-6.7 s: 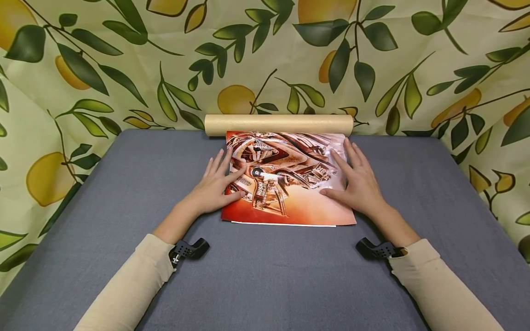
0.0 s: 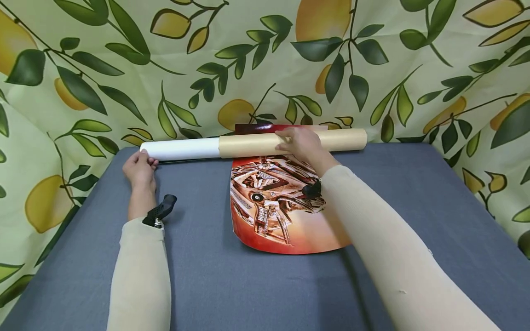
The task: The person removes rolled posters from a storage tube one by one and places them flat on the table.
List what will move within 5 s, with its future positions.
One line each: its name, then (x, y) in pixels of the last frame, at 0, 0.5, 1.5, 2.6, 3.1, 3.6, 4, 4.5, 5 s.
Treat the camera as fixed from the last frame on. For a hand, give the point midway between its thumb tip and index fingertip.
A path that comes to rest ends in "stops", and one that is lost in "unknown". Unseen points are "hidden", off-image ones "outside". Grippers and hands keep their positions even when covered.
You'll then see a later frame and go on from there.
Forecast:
cardboard poster tube: (293, 143) (327, 143) (316, 141) (288, 144) (298, 148) stops
race car poster with white back: (182, 150) (171, 142) (145, 121) (201, 107) (228, 111) (272, 129) (283, 128) (289, 117) (296, 83)
right hand: (279, 138) (309, 139) (294, 136) (285, 133) (320, 119) (297, 137) (302, 138) (311, 130) (319, 118)

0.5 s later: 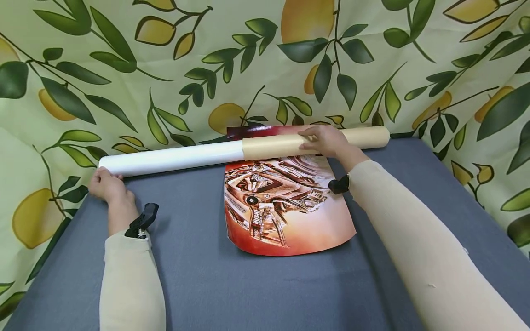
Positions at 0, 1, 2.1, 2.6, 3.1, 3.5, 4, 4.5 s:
cardboard poster tube: (316, 143) (305, 142) (276, 147) (282, 151) stops
race car poster with white back: (162, 147) (134, 128) (189, 112) (216, 115) (260, 131) (272, 130) (277, 118) (281, 85)
right hand: (301, 139) (285, 137) (275, 135) (309, 119) (286, 138) (291, 139) (299, 131) (306, 119)

